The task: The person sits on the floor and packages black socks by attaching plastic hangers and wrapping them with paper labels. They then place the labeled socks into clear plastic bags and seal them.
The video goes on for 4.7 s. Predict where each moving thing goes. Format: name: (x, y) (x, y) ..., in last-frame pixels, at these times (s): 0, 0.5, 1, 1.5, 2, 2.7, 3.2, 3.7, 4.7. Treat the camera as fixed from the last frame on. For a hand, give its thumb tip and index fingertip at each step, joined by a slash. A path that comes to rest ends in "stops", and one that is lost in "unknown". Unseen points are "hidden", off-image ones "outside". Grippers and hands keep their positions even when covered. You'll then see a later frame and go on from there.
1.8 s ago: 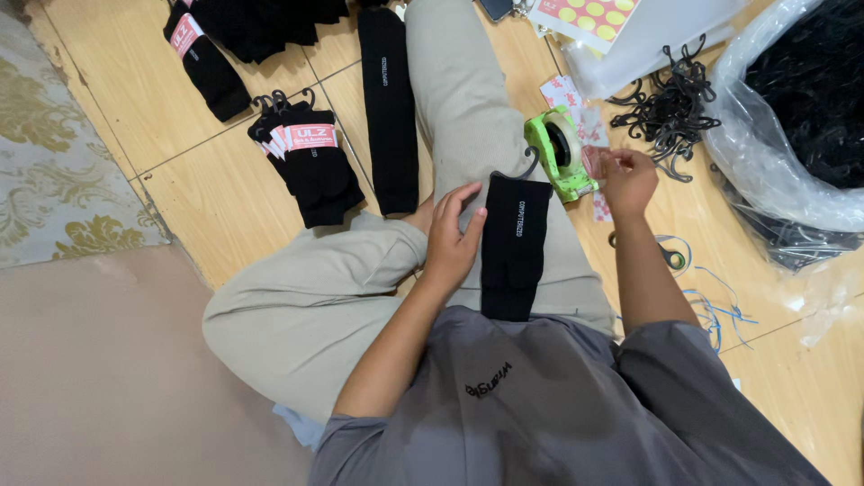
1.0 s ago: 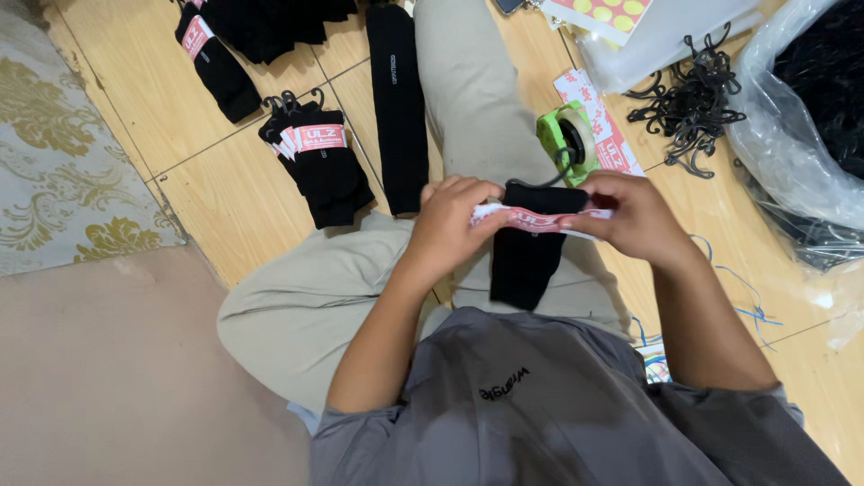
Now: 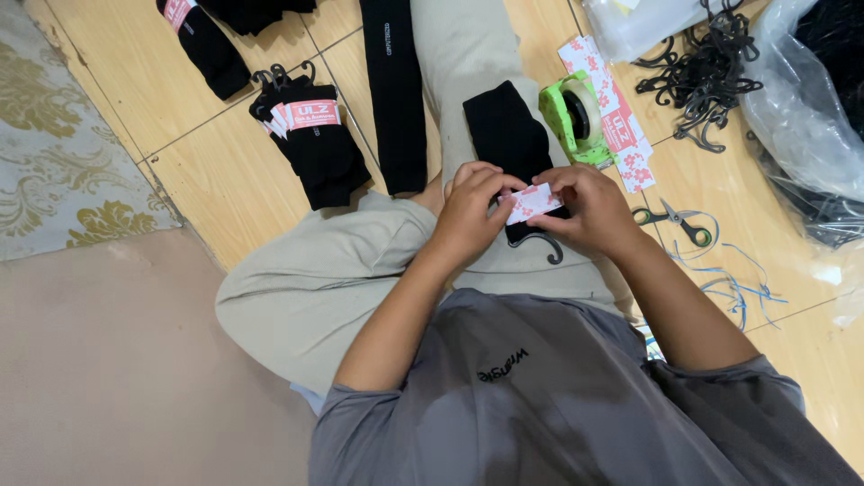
black sock pair: (516, 162) (515, 160) (514, 159) (515, 158) (340, 140) (331, 142) stops
black sock pair: (396, 88) (396, 88) (396, 88) (396, 88) (385, 82) (351, 80) (523, 173) (530, 223) (529, 224)
pink and white paper label: (532, 203) (532, 195) (532, 195) (537, 195) (336, 122) (318, 104) stops
black plastic hanger: (545, 247) (548, 241) (547, 241) (557, 239) (313, 67) stops
left hand: (514, 202)/(522, 189) (519, 201)/(523, 186) (517, 203)/(523, 188) (505, 197)/(521, 183) (297, 123)/(306, 125) (371, 147)/(381, 134) (527, 261)/(535, 262) (532, 181)/(529, 172) (534, 214)/(491, 170)
right hand: (525, 218)/(554, 191) (608, 159)/(619, 163) (603, 176)/(603, 178) (562, 186)/(578, 153) outside (419, 35)/(395, 35) (575, 65)/(574, 49) (659, 83)/(674, 96) (679, 48)/(683, 38)

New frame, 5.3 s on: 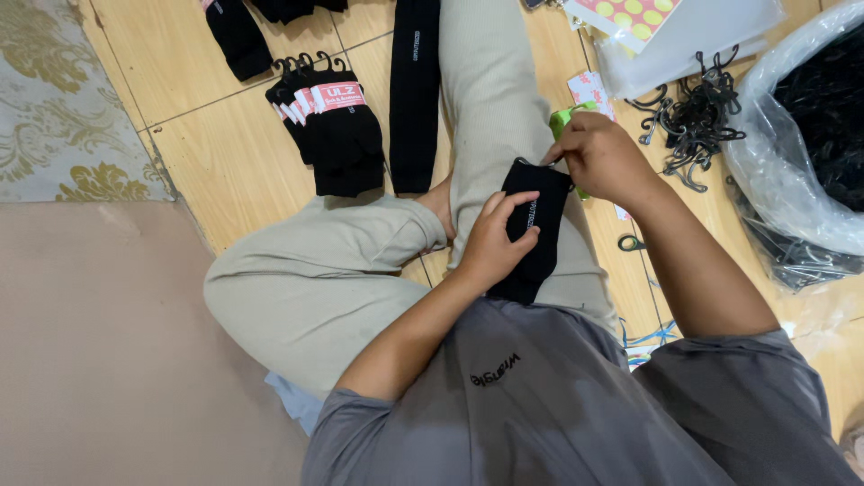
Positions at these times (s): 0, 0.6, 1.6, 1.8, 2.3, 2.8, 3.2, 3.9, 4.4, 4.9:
black sock pair: (531, 232) (531, 229) (539, 230) (539, 230) (553, 219) (537, 165) (532, 165) (531, 169) (522, 153) (519, 154)
pink and white paper label: (594, 111) (594, 111) (636, 128) (595, 162) (666, 163) (639, 158) (587, 189) (562, 192) (510, 152) (488, 145)
black plastic hanger: (543, 163) (552, 157) (551, 152) (551, 152) (574, 183) (570, 238) (564, 245) (565, 240) (559, 222) (550, 211)
left hand: (537, 230)/(537, 193) (572, 240)/(559, 174) (502, 205)/(451, 154) (498, 200)/(447, 154) (538, 207)/(532, 187) (527, 220)/(537, 214) (530, 204)/(532, 196) (529, 205)/(534, 183) (513, 215)/(532, 189) (507, 200)/(517, 195)
right hand: (566, 153)/(552, 159) (564, 191)/(564, 170) (624, 155)/(633, 149) (567, 182)/(565, 169) (577, 198)/(586, 175) (601, 186)/(600, 168) (536, 217)/(560, 188) (597, 200)/(596, 193) (547, 78)/(563, 54) (573, 111)/(585, 111)

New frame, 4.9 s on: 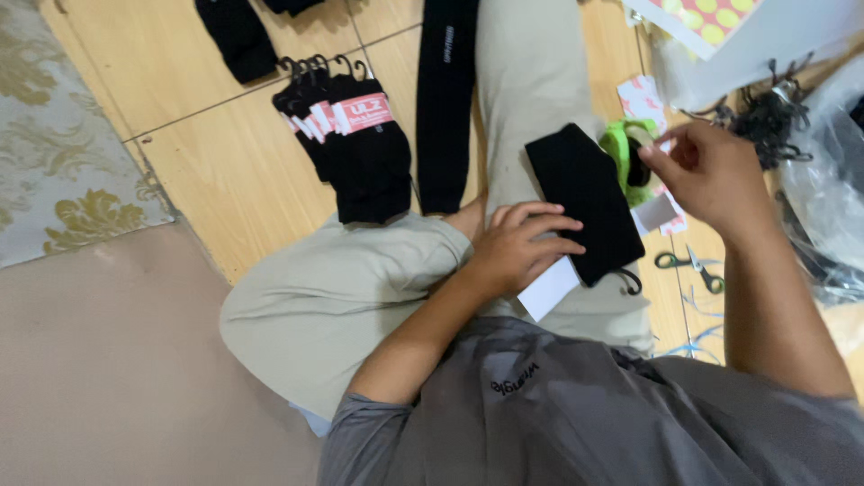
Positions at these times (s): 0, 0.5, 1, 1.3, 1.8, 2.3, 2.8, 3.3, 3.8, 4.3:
black sock pair: (586, 203) (581, 203) (569, 202) (566, 203) (563, 204) (550, 201) (576, 215) (383, 150) (393, 145) (393, 145)
black sock pair: (445, 97) (445, 97) (445, 97) (445, 97) (445, 97) (445, 97) (445, 97) (450, 98) (529, 188) (591, 272)
pink and white paper label: (599, 252) (584, 232) (570, 237) (570, 244) (569, 236) (568, 228) (580, 220) (379, 129) (399, 105) (399, 105)
black plastic hanger: (628, 279) (630, 280) (615, 289) (618, 289) (620, 286) (612, 277) (630, 267) (366, 74) (384, 65) (384, 65)
left hand: (568, 252)/(582, 249) (570, 264)/(575, 266) (576, 270)/(580, 271) (595, 267)/(594, 256) (603, 276)/(588, 281) (589, 252)/(609, 249) (599, 298)/(599, 259) (398, 191)/(370, 159) (473, 217)/(465, 179) (586, 175)/(601, 183)
right hand: (647, 150)/(660, 149) (654, 216)/(652, 217) (610, 265)/(610, 255) (621, 269)/(624, 261) (618, 274)/(632, 259) (632, 263)/(643, 251) (608, 260)/(605, 199) outside (590, 196)/(584, 168) (624, 316)/(624, 306)

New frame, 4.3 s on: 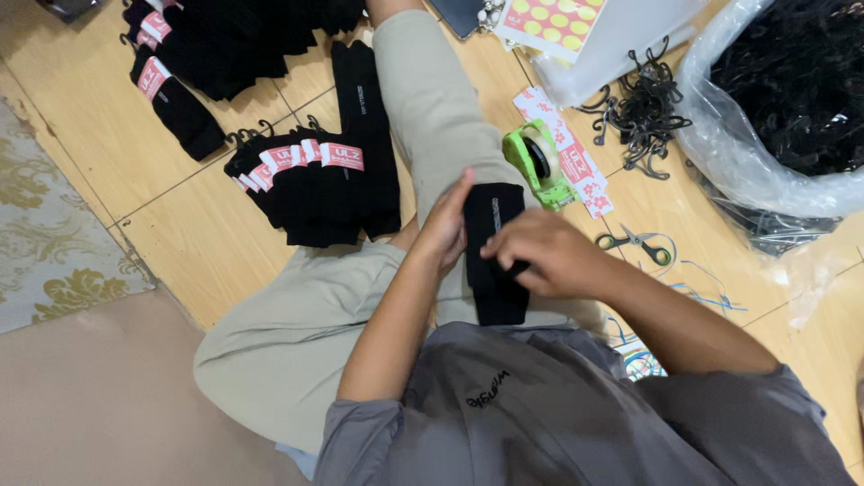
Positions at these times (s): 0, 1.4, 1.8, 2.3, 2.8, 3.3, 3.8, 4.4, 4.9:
black sock pair: (497, 252) (496, 267) (498, 260) (500, 268) (502, 264) (494, 204) (495, 200) (493, 208) (492, 208)
pink and white paper label: (571, 162) (571, 162) (575, 164) (567, 150) (507, 232) (535, 219) (541, 212) (519, 222) (519, 222)
black plastic hanger: hidden (501, 191) (503, 179) (503, 189) (508, 184) (528, 278) (532, 276) (529, 283) (526, 283)
left hand: (470, 170)/(492, 176) (508, 257)/(488, 210) (539, 257)/(513, 197) (441, 228)/(412, 188) (488, 230)/(470, 198) (490, 249)/(493, 259) (508, 242)/(509, 237) (518, 226)/(519, 236) (521, 233)/(515, 235)
right hand: (498, 273)/(504, 268) (568, 143)/(571, 128) (588, 184)/(598, 176) (576, 160)/(583, 150) (531, 231)/(531, 207) (547, 232)/(525, 231) (560, 211)/(550, 210) (523, 235)/(525, 224) (525, 237)/(523, 228)

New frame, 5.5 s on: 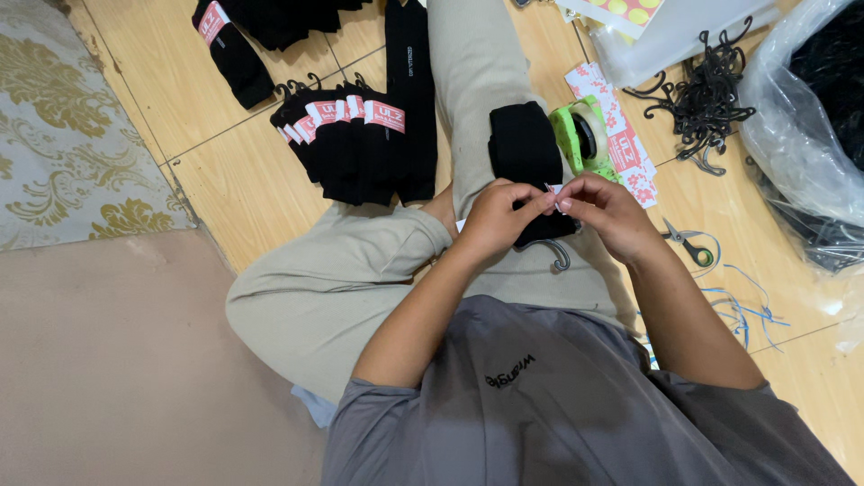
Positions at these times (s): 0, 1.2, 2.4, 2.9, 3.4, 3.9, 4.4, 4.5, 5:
black sock pair: (529, 171) (526, 174) (527, 170) (525, 169) (526, 171) (521, 175) (382, 149) (338, 142) (279, 147)
pink and white paper label: (555, 197) (520, 210) (536, 208) (541, 201) (539, 203) (537, 206) (387, 133) (338, 119) (268, 122)
pink and white paper label: hidden hidden hidden (590, 191) (590, 191) (581, 188) (515, 198) (520, 195) (530, 192)
black plastic hanger: (555, 252) (551, 256) (554, 250) (555, 249) (556, 250) (557, 252) (359, 93) (322, 63) (262, 83)
left hand: (553, 194)/(552, 205) (481, 222)/(479, 212) (526, 210)/(530, 205) (524, 210)/(532, 192) (524, 209)/(534, 192) (513, 208)/(527, 191) (362, 132)/(365, 124) (325, 115)/(279, 106) (354, 156)/(348, 126)
right hand: (557, 204)/(556, 198) (544, 224)/(541, 214) (541, 222)/(557, 213) (611, 162)/(611, 159) (616, 196)/(620, 198) (565, 199)/(597, 179) (556, 206)/(546, 187) (552, 211)/(547, 188) (412, 15)/outside

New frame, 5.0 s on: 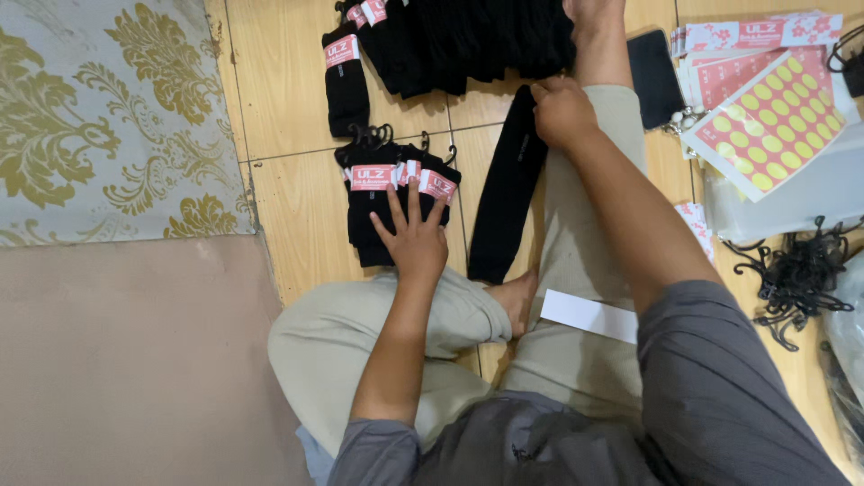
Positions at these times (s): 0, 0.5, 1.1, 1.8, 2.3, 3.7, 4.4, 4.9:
black sock pair: (510, 184) (509, 199) (514, 207) (641, 335) (604, 377) (615, 402) (634, 414) (638, 423)
pink and white paper label: (594, 317) (594, 317) (594, 317) (594, 317) (594, 317) (594, 317) (668, 342) (592, 331)
black plastic hanger: hidden hidden hidden hidden (741, 253) (569, 303) (656, 315) (651, 313)
left hand: (440, 229)/(445, 199) (499, 237)/(506, 228) (498, 252)/(505, 239) (599, 435)/(608, 429) (625, 341)/(620, 328) (620, 370)/(628, 345) (656, 394)/(668, 342) (653, 473)/(668, 458)
right hand: (534, 107)/(530, 88) (546, 169)/(530, 165) (565, 148)/(550, 147) (717, 228)/(694, 215) (725, 272)/(726, 264) (577, 308)/(580, 301) (667, 379)/(677, 367) (636, 380)/(629, 365)

